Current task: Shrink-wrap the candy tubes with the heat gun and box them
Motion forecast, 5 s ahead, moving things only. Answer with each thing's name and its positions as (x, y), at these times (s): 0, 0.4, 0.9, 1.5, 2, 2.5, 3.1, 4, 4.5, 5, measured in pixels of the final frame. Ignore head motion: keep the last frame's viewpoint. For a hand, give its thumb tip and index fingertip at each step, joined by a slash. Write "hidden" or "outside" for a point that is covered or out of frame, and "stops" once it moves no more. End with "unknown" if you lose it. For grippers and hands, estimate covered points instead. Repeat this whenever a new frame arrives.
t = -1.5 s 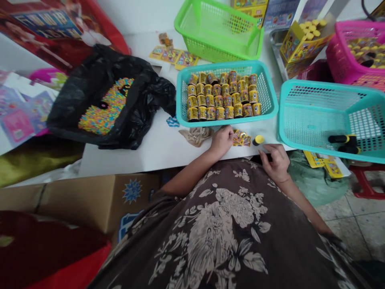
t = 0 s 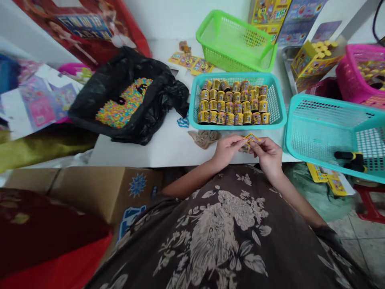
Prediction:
black candy tube with yellow cap: hidden hidden (263, 148) (258, 149) (254, 145) (253, 144) (251, 149) stops
yellow printed shrink sleeve: (251, 140) (250, 140) (244, 147) (243, 150) (245, 148) (247, 153) (247, 153) (249, 147) (251, 153) (247, 150)
left hand: (252, 140)/(248, 147) (253, 140)/(245, 148) (250, 148)/(237, 149) (250, 153)/(241, 154) (254, 155)/(247, 150) (254, 149)/(248, 146) (253, 141)/(246, 144) (258, 152)/(251, 142) (258, 153)/(250, 146) (260, 157)/(246, 145)
right hand: (249, 142)/(252, 146) (249, 147)/(250, 151) (261, 152)/(261, 144) (254, 150)/(258, 144) (248, 145)/(254, 140) (250, 143)/(250, 140) (250, 149)/(247, 144) (256, 146)/(254, 146) (254, 146)/(255, 147) (251, 146)/(250, 143)

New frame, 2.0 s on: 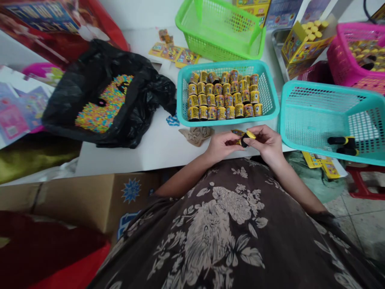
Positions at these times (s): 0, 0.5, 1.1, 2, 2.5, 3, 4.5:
yellow printed shrink sleeve: (239, 142) (242, 147) (241, 147) (243, 141) (245, 147) (241, 144) (247, 136)
left hand: (249, 148)/(241, 144) (248, 143)/(242, 140) (246, 135)/(240, 138) (252, 145)/(245, 136) (252, 146)/(244, 139) (255, 151)/(239, 139) (246, 131)/(248, 132)
right hand: (242, 139)/(247, 134) (243, 137)/(244, 133) (244, 143)/(241, 138) (249, 140)/(248, 140) (248, 140)/(249, 140) (244, 140)/(244, 137) (247, 145)/(248, 132)

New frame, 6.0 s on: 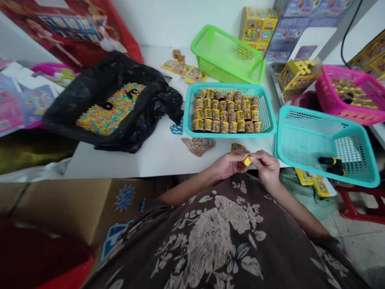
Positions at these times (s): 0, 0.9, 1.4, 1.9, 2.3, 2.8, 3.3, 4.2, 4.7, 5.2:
black candy tube with yellow cap: (246, 161) (248, 92) hidden hidden hidden hidden hidden hidden hidden hidden
black candy tube with yellow cap: (327, 161) (327, 161) (327, 161) (327, 161) (327, 161) (327, 161) (327, 161) (327, 161) (322, 157) (318, 155)
yellow printed shrink sleeve: (244, 161) (247, 93) hidden hidden hidden hidden hidden hidden hidden hidden
yellow printed shrink sleeve: hidden hidden hidden hidden (240, 152) (243, 150) (243, 151) (249, 152) (249, 152) (248, 155)
left hand: (250, 155)/(248, 157) (224, 145)/(217, 151) (201, 146)/(208, 138) (233, 153)/(229, 152) (234, 151)/(232, 153) (241, 152)/(238, 150) (244, 151)/(241, 150) (251, 156)/(248, 153) (253, 157)/(241, 159) (252, 159)/(240, 161)
right hand: (249, 157)/(246, 159) (247, 89)/(249, 89) (229, 145)/(232, 147) (251, 156)/(249, 158) (248, 152)/(247, 155) (247, 150)/(246, 154) (242, 150)/(246, 154) (251, 152)/(250, 156) unknown

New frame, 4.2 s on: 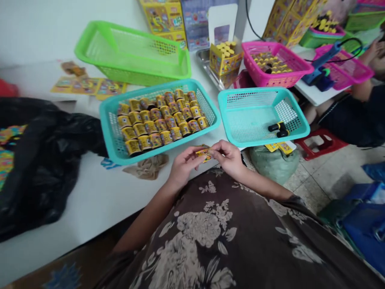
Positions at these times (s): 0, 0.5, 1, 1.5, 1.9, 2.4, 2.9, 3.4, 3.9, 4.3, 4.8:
black candy tube with yellow cap: (274, 127) (271, 126) (268, 125) (232, 130) (205, 152) (202, 150) (199, 150) (200, 155) (198, 156) stops
yellow printed shrink sleeve: (203, 153) (204, 153) (205, 156) (210, 156) (205, 161) (200, 159) (195, 155) (200, 160) stops
left hand: (206, 156)/(204, 153) (209, 156)/(201, 163) (210, 158)/(200, 164) (215, 158)/(203, 163) (213, 162)/(203, 165) (202, 154)/(200, 156) (198, 152)/(195, 158) (200, 153)/(200, 154) (197, 150)/(196, 154) (197, 152)/(194, 150) (196, 148)/(196, 150)

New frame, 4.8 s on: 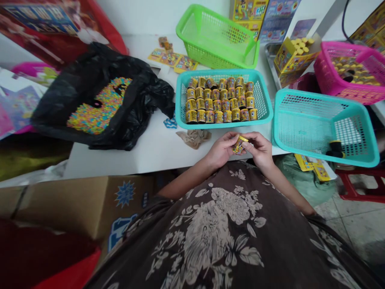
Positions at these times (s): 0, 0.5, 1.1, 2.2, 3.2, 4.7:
black candy tube with yellow cap: (241, 144) (240, 148) (241, 147) (243, 143) (251, 77) hidden
yellow printed shrink sleeve: (239, 147) (238, 150) (239, 149) (242, 142) (250, 79) hidden
left hand: (242, 134)/(239, 136) (243, 138)/(235, 142) (241, 136)/(241, 137) (243, 136)/(239, 136) (209, 138)/(204, 144) (244, 140)/(238, 147)
right hand: (242, 144)/(241, 139) (241, 147)/(238, 143) (243, 149)/(241, 147) (244, 146)/(241, 140) (246, 75)/(247, 76) (259, 145)/(261, 146)

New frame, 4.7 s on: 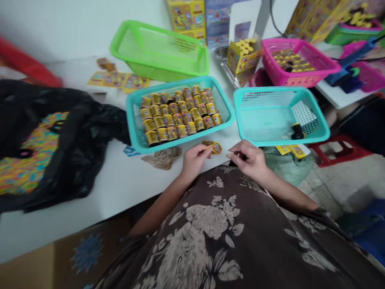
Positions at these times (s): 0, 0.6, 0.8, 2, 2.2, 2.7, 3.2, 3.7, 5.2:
black candy tube with yellow cap: (297, 128) (296, 127) (279, 120) (216, 151) (216, 151) (215, 154) (215, 154) (215, 155) (214, 151)
yellow printed shrink sleeve: (211, 147) (217, 150) (220, 152) (215, 159) (216, 159) (216, 158) (218, 157) (217, 156) (215, 148)
left hand: (215, 146)/(212, 154) (223, 151)/(213, 156) (224, 153)/(214, 158) (221, 157)/(218, 155) (219, 155)/(217, 154) (217, 152)/(217, 153) (217, 150)/(219, 151) (217, 148)/(220, 152) (215, 141)/(215, 142)
right hand: (230, 149)/(233, 148) (285, 127)/(290, 124) (270, 118)/(276, 117) (215, 146)/(218, 142) (215, 146)/(218, 143) (213, 148)/(218, 147) (217, 146)/(219, 144) (217, 151)/(218, 148) (217, 155)/(213, 143)

